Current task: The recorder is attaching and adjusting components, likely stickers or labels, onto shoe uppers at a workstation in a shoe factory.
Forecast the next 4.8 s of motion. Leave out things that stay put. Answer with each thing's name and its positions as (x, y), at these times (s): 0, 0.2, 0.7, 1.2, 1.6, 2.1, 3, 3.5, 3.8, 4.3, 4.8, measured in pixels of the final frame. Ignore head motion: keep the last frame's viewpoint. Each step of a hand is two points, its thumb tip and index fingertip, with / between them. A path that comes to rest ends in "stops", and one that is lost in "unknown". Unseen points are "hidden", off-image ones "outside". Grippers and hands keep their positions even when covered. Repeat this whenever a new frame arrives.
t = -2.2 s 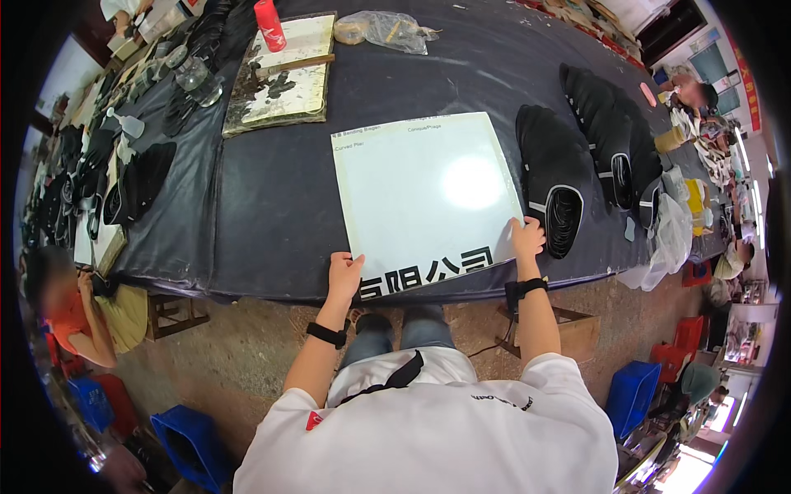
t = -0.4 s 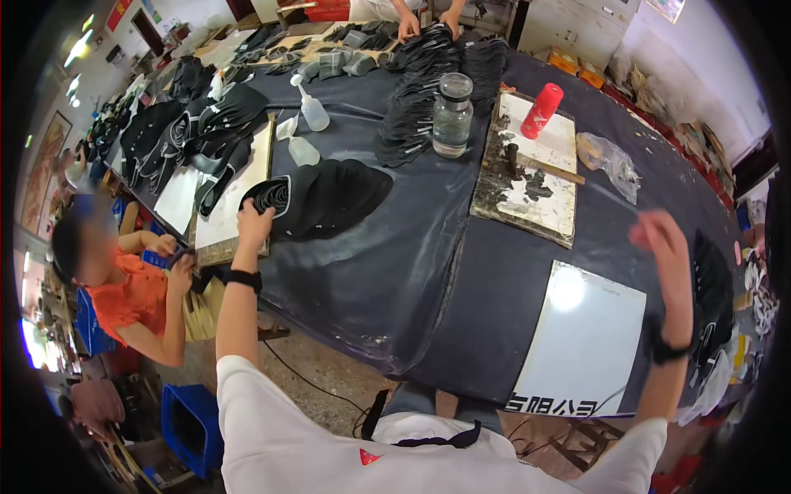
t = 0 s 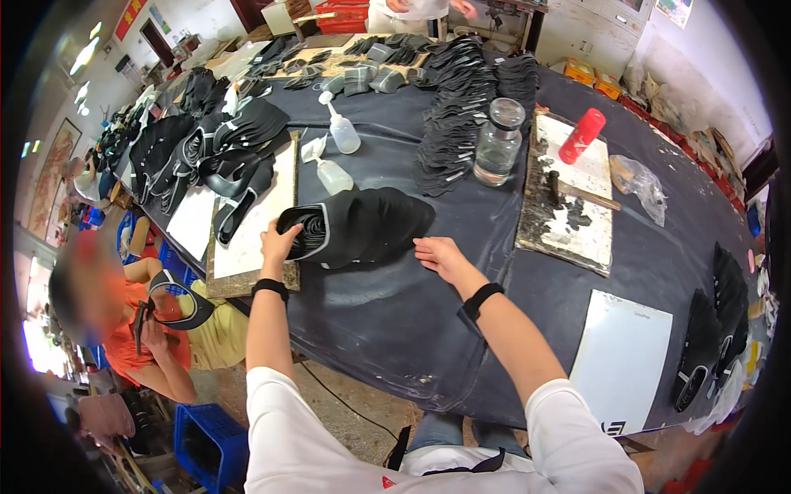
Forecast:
nested stack of black shoe uppers: (355, 227) (366, 227) (469, 285) (622, 405) (654, 430) (673, 421) (678, 357) (687, 342) (682, 356) (672, 330) (672, 330)
left hand: (298, 226)/(277, 219) (312, 235)/(298, 229) (425, 333)/(417, 325) (553, 451)/(554, 412) (622, 463)/(620, 435) (646, 457)/(639, 436) (678, 398)/(670, 381) (681, 373)/(672, 355) (660, 412)/(656, 400) (529, 490)/(522, 484) outside
right hand: (414, 239)/(416, 243) (400, 226)/(403, 229) (504, 255)/(495, 252) (657, 388)/(641, 375) (675, 407)/(665, 403) (694, 405)/(685, 400) (694, 344)/(687, 340) (707, 360)/(715, 348) (693, 374)/(706, 361) (627, 413)/(642, 397) (543, 470)/(539, 460)

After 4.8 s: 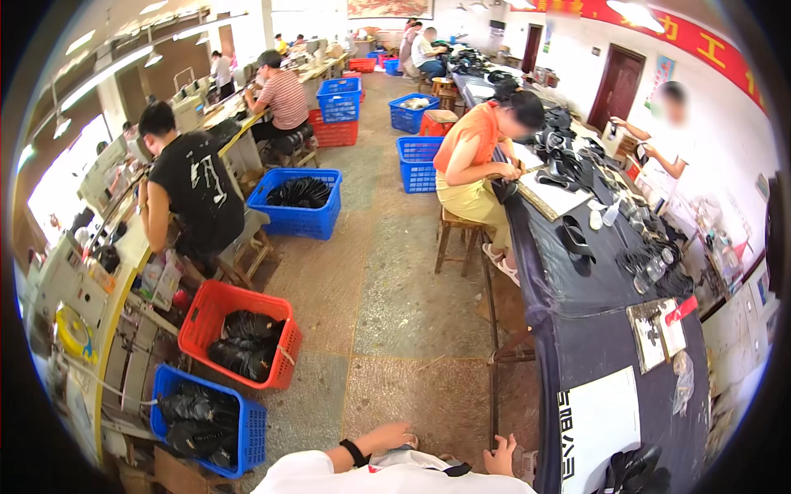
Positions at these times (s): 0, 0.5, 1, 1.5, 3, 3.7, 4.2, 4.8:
nested stack of black shoe uppers: (630, 471) (630, 471) (630, 471) (630, 471) (624, 473) (632, 460) (614, 463) (634, 473)
left hand: (412, 439)/(409, 434) (373, 463)/(364, 467) (395, 423)/(381, 431) (359, 368)/(350, 365) (557, 491)/(551, 485) (636, 469)/(637, 453) (629, 462)/(622, 454) outside/(632, 481)
right hand: (488, 453)/(501, 439) (484, 468)/(485, 470) (497, 429)/(496, 433) (469, 392)/(466, 393) outside (626, 493)/(628, 487) outside unknown

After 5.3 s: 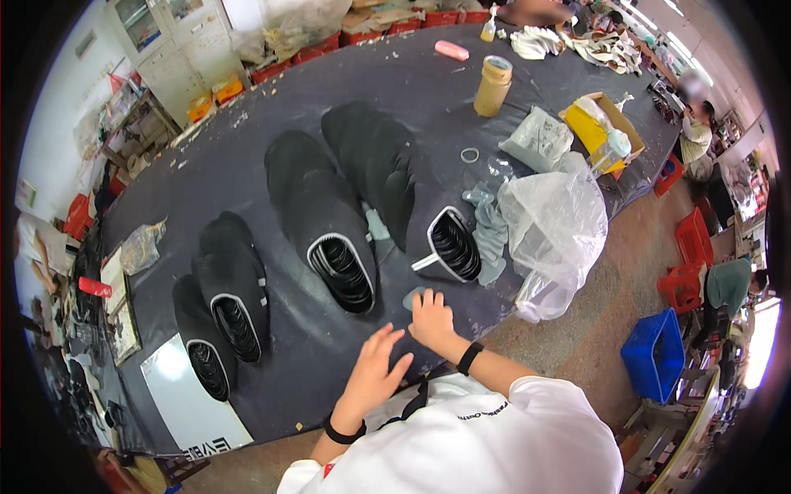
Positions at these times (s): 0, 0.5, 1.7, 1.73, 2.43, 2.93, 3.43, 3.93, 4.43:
gray peanut-shaped patch: (415, 299) (401, 345) (591, 373) (599, 370) (255, 411) (297, 401) (322, 388) (331, 392) (350, 388)
left hand: (403, 358)/(396, 334) (395, 342)/(390, 336) (356, 403)/(350, 392) (352, 406)/(347, 394) (260, 412)/(263, 406) (304, 403)/(309, 396) (320, 391)/(326, 387) (338, 394)/(343, 391) (355, 391)/(360, 390)
right hand: (416, 323)/(421, 296) (405, 351)/(400, 339) (557, 390)/(567, 363) (573, 384)/(586, 359) (280, 420)/(247, 399) (329, 405)/(291, 390) (350, 397)/(312, 374) (358, 411)/(328, 376) (374, 410)/(347, 373)

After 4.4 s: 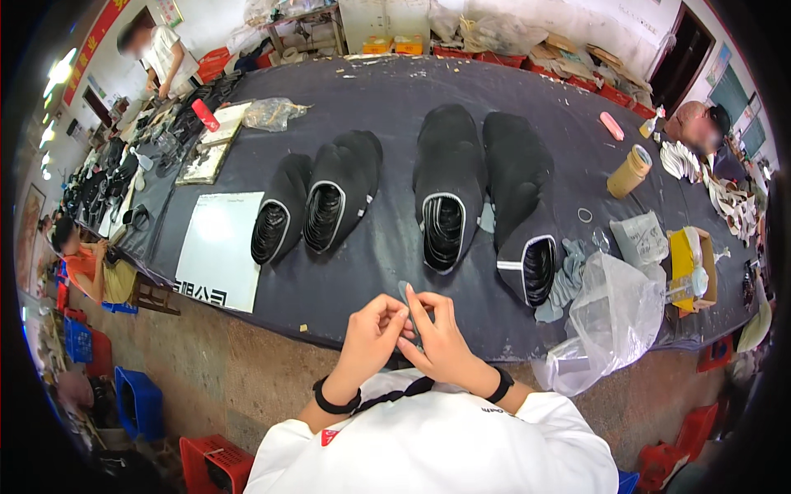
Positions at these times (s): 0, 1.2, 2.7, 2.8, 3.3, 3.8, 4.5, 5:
gray peanut-shaped patch: (407, 303) (433, 311) (459, 305) (466, 304) (506, 283) (478, 298) (482, 298) (492, 302)
left hand: (404, 311)/(406, 314) (433, 324)/(431, 328) (446, 308)/(440, 304) (436, 301)/(432, 297) (356, 360)/(339, 347) (465, 287)/(479, 311) (469, 301)/(464, 299) (474, 333)/(476, 327)
right hand: (402, 340)/(413, 290) (440, 322)/(433, 311) (468, 299)/(466, 301) (478, 292)/(475, 295) (523, 288)/(521, 280) (497, 314)/(501, 306) (496, 317)/(503, 308) (505, 298)/(501, 302)

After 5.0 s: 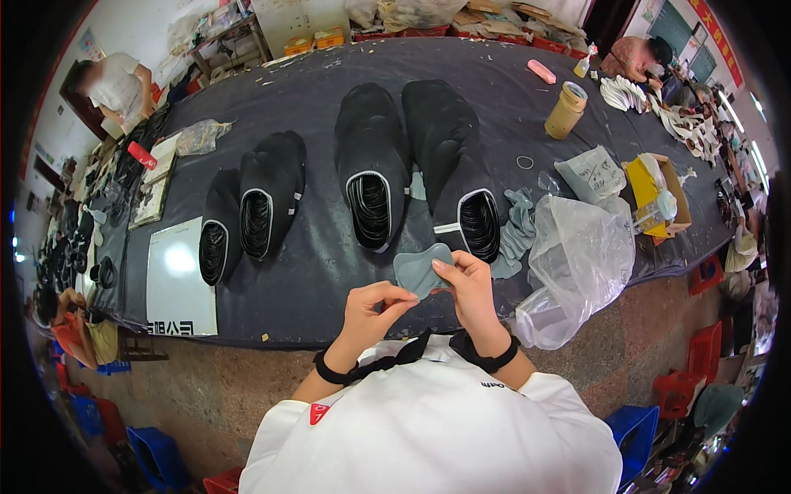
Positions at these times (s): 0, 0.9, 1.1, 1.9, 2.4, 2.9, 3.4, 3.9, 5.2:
gray peanut-shaped patch: hidden hidden hidden hidden hidden (323, 310) (404, 275) stops
gray peanut-shaped patch: (423, 269) (409, 274) (406, 274) (359, 288) (321, 293) (289, 296) (281, 308) (292, 301) (245, 279)
single black shoe upper with gray trim: hidden hidden hidden hidden hidden hidden hidden (251, 193) (227, 227)
left hand: (412, 305)/(411, 298) (379, 277)/(370, 255) (401, 284)/(375, 244) (348, 305)/(332, 279) (347, 316)/(343, 284) (275, 301)/(288, 270) (268, 314)/(273, 281) (263, 289)/(253, 261) (224, 257)/(236, 261)
right hand: (436, 262)/(434, 267) (416, 274)/(426, 272) (413, 277)/(423, 275) (366, 303)/(375, 301) (362, 310)/(355, 293) (335, 312)/(337, 305) (317, 296)/(339, 279) (293, 299)/(298, 296) (240, 276)/(253, 267)

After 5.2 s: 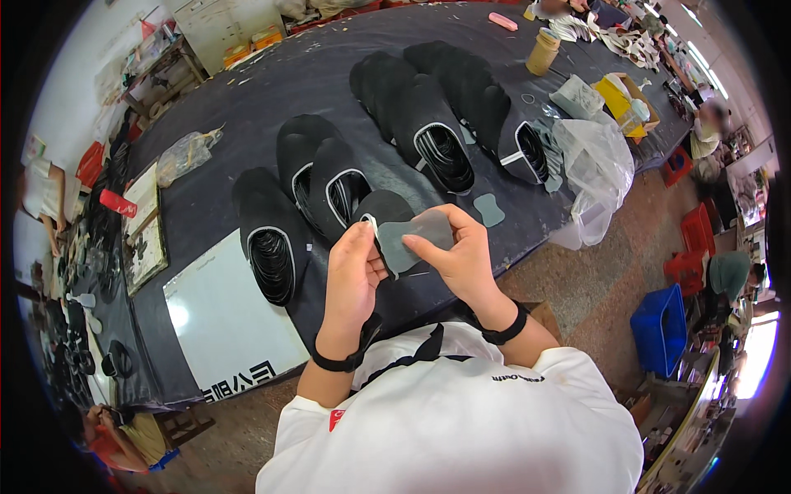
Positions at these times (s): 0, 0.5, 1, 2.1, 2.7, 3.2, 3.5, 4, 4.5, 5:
gray peanut-shaped patch: (414, 241) (406, 237) (401, 250) (401, 249) (399, 258) (394, 246) (391, 238) (394, 243) (416, 266) (422, 260)
single black shoe upper with gray trim: (350, 198) (351, 197) (355, 201) (362, 196) (362, 201) (361, 198) (362, 197) (364, 199) (366, 205) (370, 199)
left hand: (372, 229)/(385, 229) (390, 244)/(383, 229) (384, 255)/(379, 241) (400, 256)/(396, 232) (399, 263)/(394, 240) (386, 252)/(388, 232) (380, 240)/(387, 224) (376, 244)/(384, 225) (396, 242)/(411, 240) (388, 232)/(416, 235)
right hand: (409, 239)/(418, 224) (406, 239)/(430, 198) (420, 244)/(416, 209) (422, 231)/(421, 226) (415, 233)/(416, 235) (427, 216)/(431, 214) (419, 232)/(424, 241) (428, 225)/(431, 232) (416, 219)/(430, 255) (427, 216)/(432, 253)

